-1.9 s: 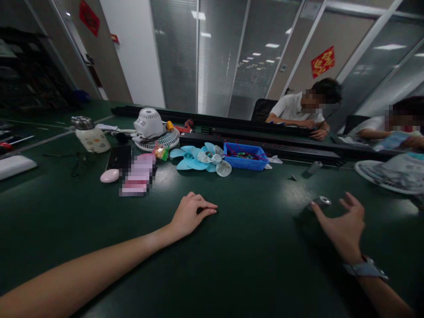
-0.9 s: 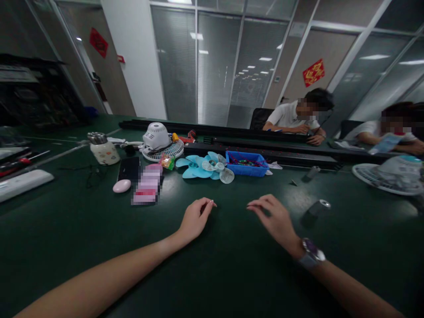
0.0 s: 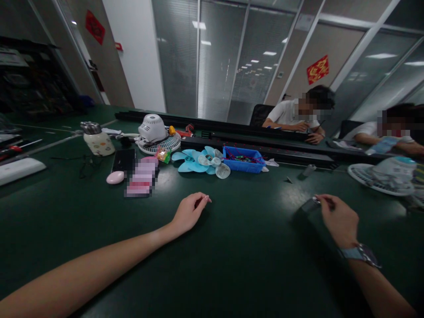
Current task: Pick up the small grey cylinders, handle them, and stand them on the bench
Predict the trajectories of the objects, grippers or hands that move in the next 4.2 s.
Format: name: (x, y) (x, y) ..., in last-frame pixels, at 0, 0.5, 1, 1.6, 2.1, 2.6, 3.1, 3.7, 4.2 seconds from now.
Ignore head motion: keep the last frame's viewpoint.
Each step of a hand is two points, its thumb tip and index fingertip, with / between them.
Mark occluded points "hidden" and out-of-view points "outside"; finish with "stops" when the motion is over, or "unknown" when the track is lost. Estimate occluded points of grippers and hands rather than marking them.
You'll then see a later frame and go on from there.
small grey metal cylinder: (310, 206) (310, 206) (271, 219) (180, 257) (182, 249) (280, 193) (287, 214) stops
tiny dark screw: hidden hidden hidden hidden hidden hidden (190, 232) (238, 201) hidden
left hand: (283, 193)/(286, 198) (284, 195)/(285, 199) (282, 201)/(282, 203) (300, 232)/(302, 218) (297, 218)/(297, 213) (293, 223)/(294, 216) (279, 204)/(282, 202) (281, 208)/(284, 207) (283, 209)/(285, 208)
right hand: (401, 191)/(398, 192) (399, 191)/(398, 197) (373, 199)/(381, 193) (294, 239)/(304, 215) (292, 245)/(298, 223) (384, 200)/(392, 195) (321, 223)/(320, 202) (351, 202)/(347, 192) (411, 197)/(407, 191)

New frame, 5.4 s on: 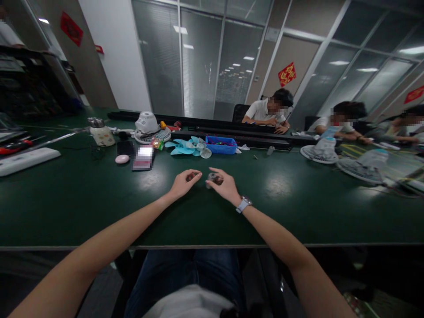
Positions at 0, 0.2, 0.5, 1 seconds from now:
right hand: (285, 175)/(287, 161) (276, 184)/(278, 165) stops

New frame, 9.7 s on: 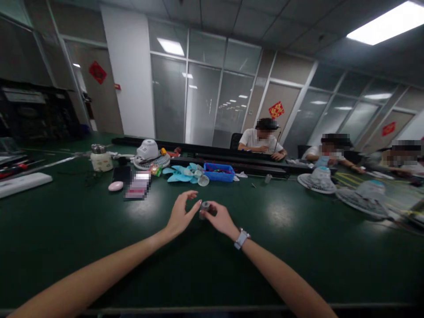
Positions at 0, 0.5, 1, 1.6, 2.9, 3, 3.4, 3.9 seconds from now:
small grey metal cylinder: (204, 209) (207, 216) (198, 217) (252, 201) (254, 205) stops
left hand: (272, 196)/(270, 187) (276, 204)/(277, 203) (272, 198)/(273, 198) (266, 204)/(268, 202) (261, 201)/(263, 199) stops
right hand: (278, 207)/(278, 201) (271, 214)/(272, 205) (271, 215)/(272, 206) (328, 192)/(332, 190) (346, 189)/(345, 189) (348, 190)/(347, 190) (346, 191)/(345, 191) (345, 192)/(345, 191)

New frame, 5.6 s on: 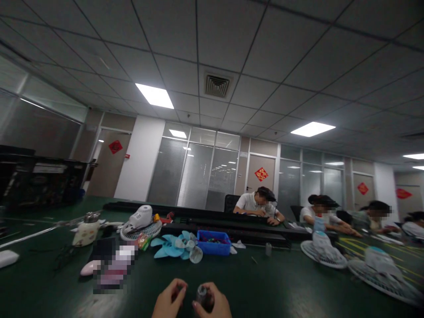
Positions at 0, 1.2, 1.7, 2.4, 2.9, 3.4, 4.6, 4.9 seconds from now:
small grey metal cylinder: (201, 295) outside outside (246, 307) (246, 307) hidden (184, 314) outside
tiny dark screw: hidden hidden hidden outside outside (243, 292) hidden hidden
left hand: (263, 286)/(262, 290) (269, 290)/(268, 288) (255, 312)/(252, 310) (244, 285)/(246, 285) (240, 286)/(242, 287) (241, 286)/(241, 287) (253, 294)/(251, 291) (261, 303)/(261, 295)
right hand: (268, 307)/(273, 293) outside/(266, 305) (271, 313)/(276, 294) (340, 278)/(353, 263) (247, 317)/(248, 315) (348, 269)/(350, 271) (289, 286)/(293, 274) outside/(257, 300)

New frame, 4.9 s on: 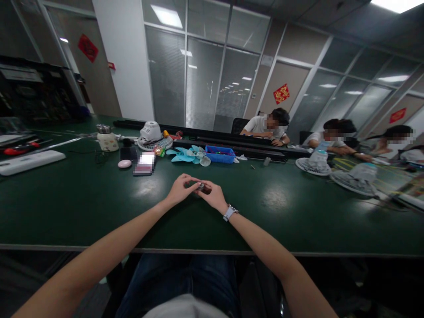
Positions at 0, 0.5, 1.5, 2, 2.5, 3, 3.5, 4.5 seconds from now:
small grey metal cylinder: (200, 187) (200, 188) (261, 183) (261, 183) (261, 183) (261, 183) (257, 182) (202, 192)
tiny dark screw: hidden hidden (196, 190) (197, 193) (260, 173) hidden hidden hidden
left hand: (275, 178)/(275, 175) (271, 172)/(271, 172) (263, 175)/(264, 174) (263, 176)/(264, 175) (263, 176)/(264, 174) (263, 177)/(264, 174) (263, 177)/(264, 174) (279, 177)/(279, 178)
right hand: (271, 188)/(272, 177) (270, 189)/(273, 179) (311, 169)/(317, 159) (275, 189)/(271, 188) (340, 166)/(342, 163) (344, 170)/(344, 168) (332, 169)/(342, 162) (273, 191)/(278, 175)

